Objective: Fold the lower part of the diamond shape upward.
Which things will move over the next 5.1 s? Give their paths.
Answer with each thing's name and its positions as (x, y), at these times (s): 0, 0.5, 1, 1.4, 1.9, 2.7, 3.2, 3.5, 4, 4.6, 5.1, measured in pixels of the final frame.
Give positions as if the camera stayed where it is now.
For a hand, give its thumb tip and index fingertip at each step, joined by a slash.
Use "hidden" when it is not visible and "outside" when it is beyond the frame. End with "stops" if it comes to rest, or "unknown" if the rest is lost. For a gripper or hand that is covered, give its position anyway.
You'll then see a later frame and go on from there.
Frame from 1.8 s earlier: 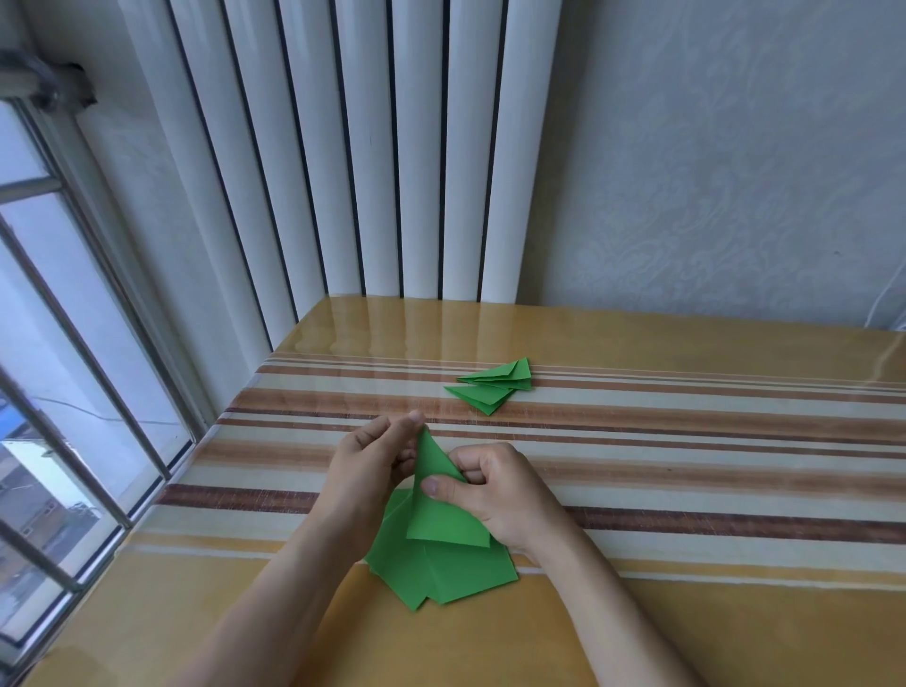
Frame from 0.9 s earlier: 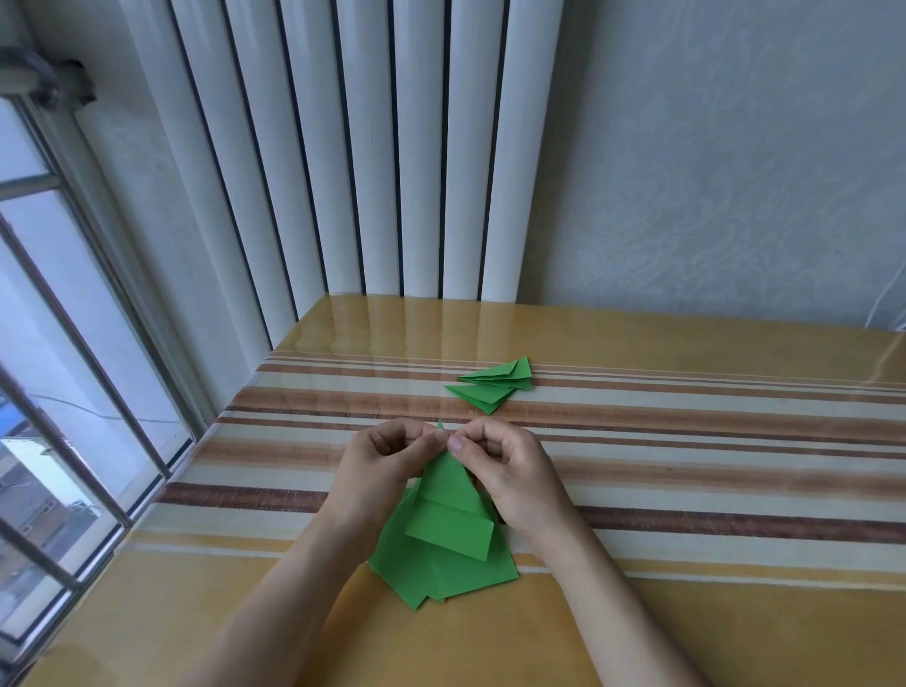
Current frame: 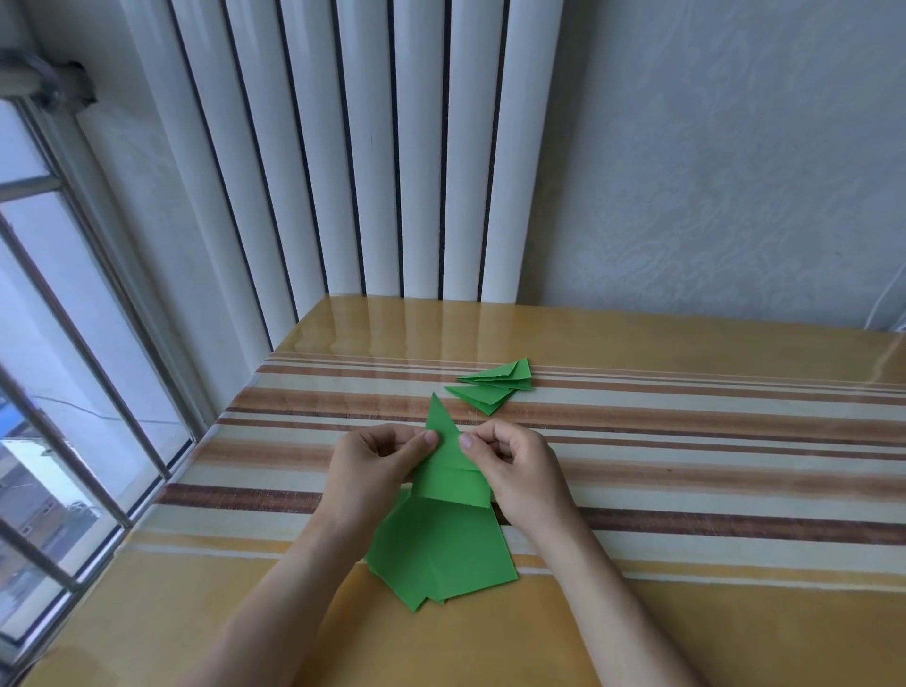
folded green paper: (449, 462) (437, 451) (455, 469) (448, 487) (446, 462) (465, 463) (455, 447) (451, 460) (449, 446) (448, 440) (449, 456)
left hand: (435, 437)/(436, 444) (419, 426)/(421, 438) (442, 442)/(446, 454) (446, 428)/(437, 454) (405, 416)/(411, 434) (429, 438)/(434, 443) (429, 437)/(431, 454) (419, 429)/(423, 446) (417, 428)/(422, 436) (418, 430)/(424, 436) (419, 410)/(427, 438)
right hand: (462, 436)/(459, 449) (462, 437)/(458, 449) (467, 438)/(465, 451) (452, 446)/(453, 461) (472, 430)/(474, 459) (461, 436)/(464, 433) (462, 447)/(469, 429) (460, 451)/(470, 434) (467, 447)/(468, 435) (465, 442)/(461, 422) (471, 444)/(448, 440)

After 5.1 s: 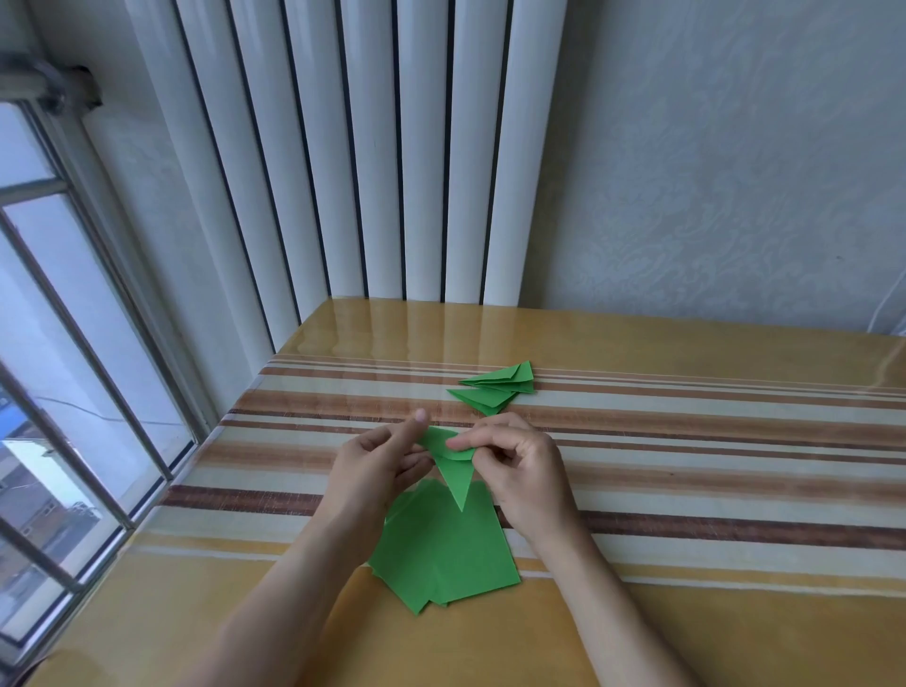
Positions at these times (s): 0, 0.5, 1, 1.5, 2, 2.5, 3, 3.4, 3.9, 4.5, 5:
folded green paper: (452, 459) (458, 467) (455, 468) (467, 487) (473, 489) (465, 479) (452, 464) (456, 467) (471, 464) (465, 471) (467, 478)
left hand: (422, 412)/(430, 440) (442, 442)/(438, 436) (436, 439)/(434, 440) (447, 440)/(450, 448) (445, 450)/(452, 449) (448, 441)/(449, 453) (428, 429)/(425, 449) (434, 441)/(435, 444) (444, 451)/(441, 449) (448, 444)/(453, 442) (444, 443)/(456, 454)
right hand: (474, 447)/(451, 442) (458, 432)/(448, 446) (447, 454)/(449, 450) (457, 441)/(453, 450) (461, 442)/(458, 454) (462, 440)/(459, 452) (469, 438)/(462, 449) (466, 441)/(464, 449) (469, 438)/(470, 447) (461, 443)/(461, 451) (458, 444)/(462, 455)

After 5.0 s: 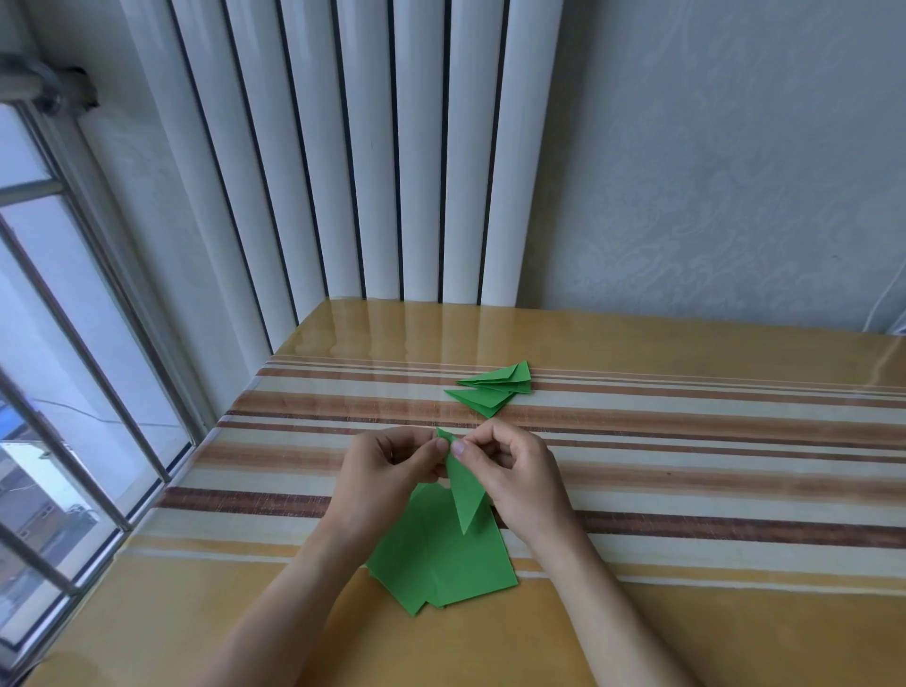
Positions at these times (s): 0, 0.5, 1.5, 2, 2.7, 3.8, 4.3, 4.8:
folded green paper: (464, 479) (465, 487) (462, 457) (454, 452) (442, 459) (458, 477) (462, 478) (451, 492)
left hand: (441, 444)/(453, 454) (441, 439)/(448, 453) (420, 451)/(445, 433) (432, 449)/(433, 427) (430, 435)/(439, 447) (441, 451)/(442, 442) (448, 470)/(450, 438) (435, 451)/(449, 449)
right hand: (455, 445)/(459, 456) (451, 447)/(456, 457) (469, 432)/(464, 441) (457, 444)/(453, 432) (462, 441)/(437, 430) (464, 439)/(462, 452) (466, 437)/(461, 447) (463, 445)/(461, 448)

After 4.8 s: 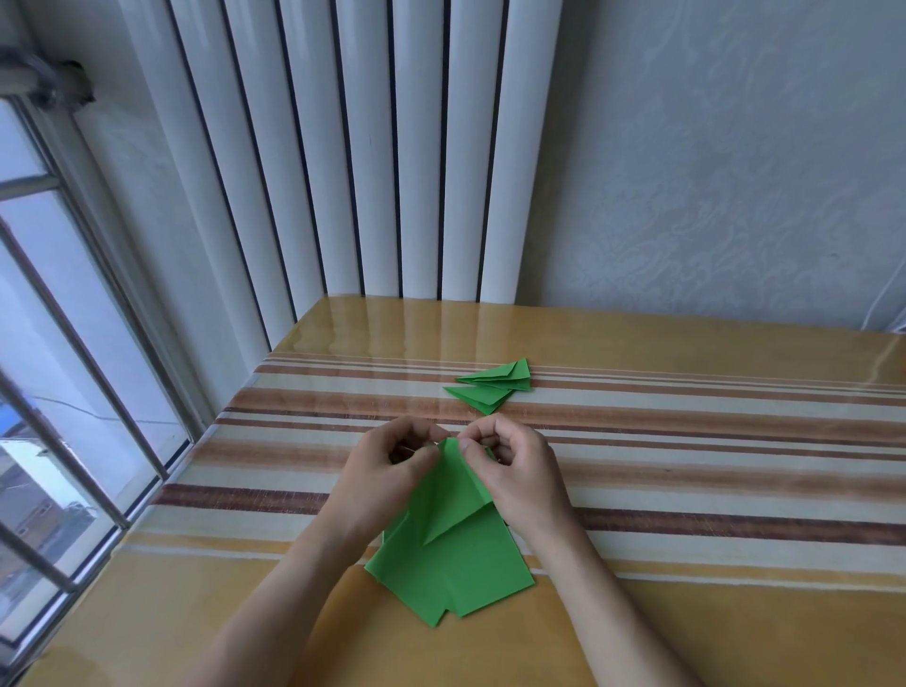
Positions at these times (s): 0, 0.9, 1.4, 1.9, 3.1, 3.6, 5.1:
folded green paper: (450, 489) (453, 495) (453, 479) (460, 475) (463, 476) (460, 485) (463, 431)
left hand: (434, 448)/(448, 446) (434, 448)/(438, 464) (424, 434)/(430, 444) (426, 456)/(438, 446) (433, 446)/(436, 453) stops
right hand: (462, 442)/(460, 445) (462, 439)/(463, 447) (445, 452)/(438, 452) (451, 453)/(459, 433) (461, 439)/(463, 457) (452, 447)/(458, 462) (471, 433)/(494, 410)

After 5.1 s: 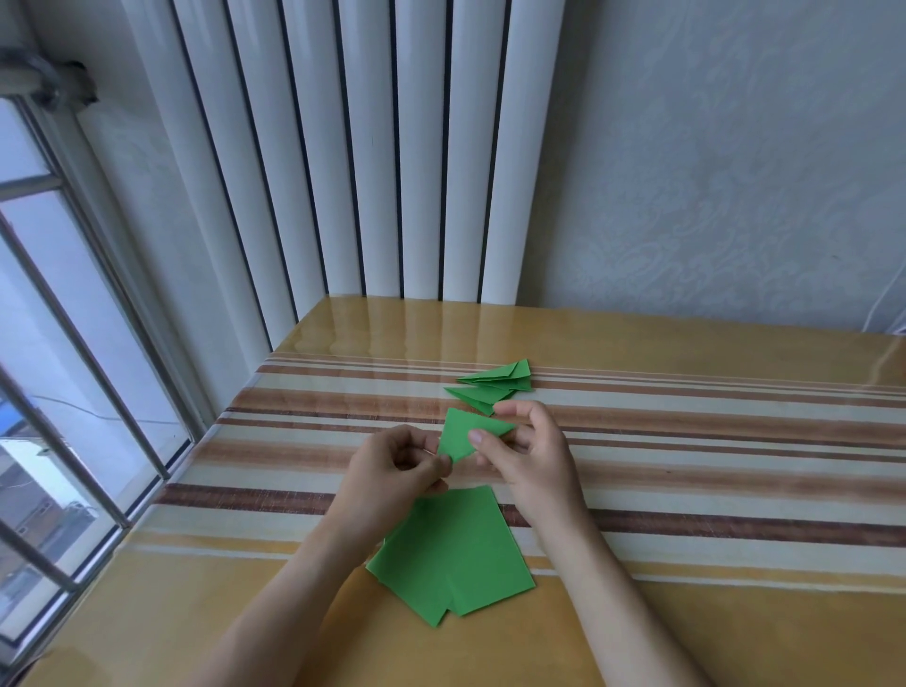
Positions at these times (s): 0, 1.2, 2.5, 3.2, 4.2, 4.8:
folded green paper: (464, 432) (453, 439) (466, 452) (444, 483) (439, 442) (434, 424)
left hand: (443, 463)/(440, 460) (462, 461)/(459, 475) (448, 456)/(450, 465) (442, 437)/(439, 457) (445, 439)/(439, 454) (428, 435)/(431, 457)
right hand: (473, 434)/(495, 411) (467, 433)/(474, 461) (474, 429)/(472, 443) (450, 451)/(449, 466) (459, 443)/(457, 455) (470, 440)/(465, 462)

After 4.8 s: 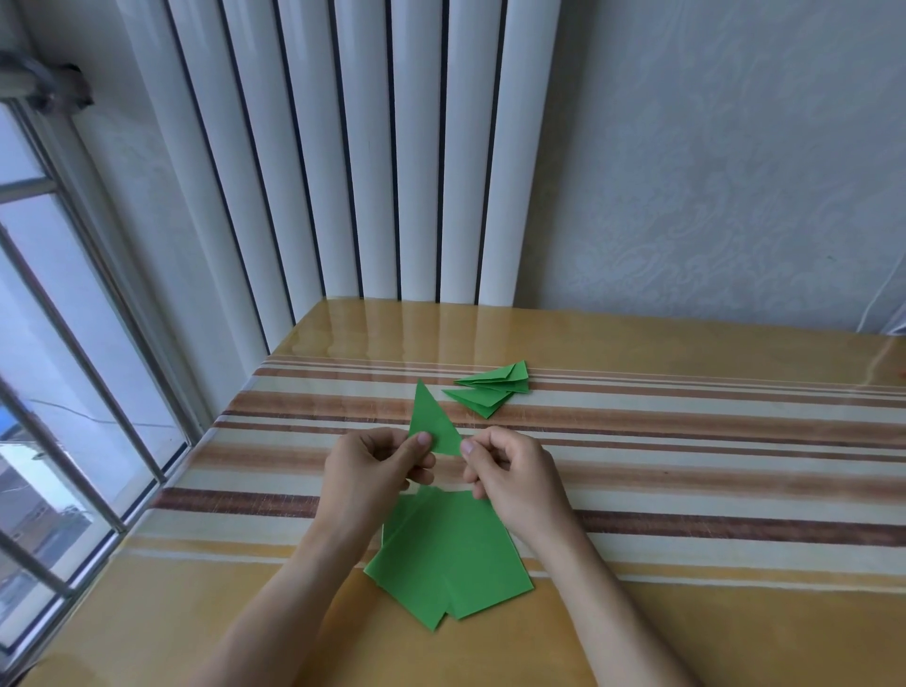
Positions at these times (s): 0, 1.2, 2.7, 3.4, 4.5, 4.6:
folded green paper: (432, 426) (415, 452) (415, 448) (424, 458) (463, 451) (463, 458)
left hand: (426, 437)/(429, 459) (408, 416)/(409, 435) (441, 447)/(438, 456) (420, 427)/(420, 441) (436, 449)/(438, 462) (440, 448)/(441, 461)
right hand: (468, 442)/(462, 465) (450, 458)/(449, 481) (454, 461)/(453, 476) (455, 455)/(458, 473) (479, 427)/(473, 439) (475, 431)/(471, 444)

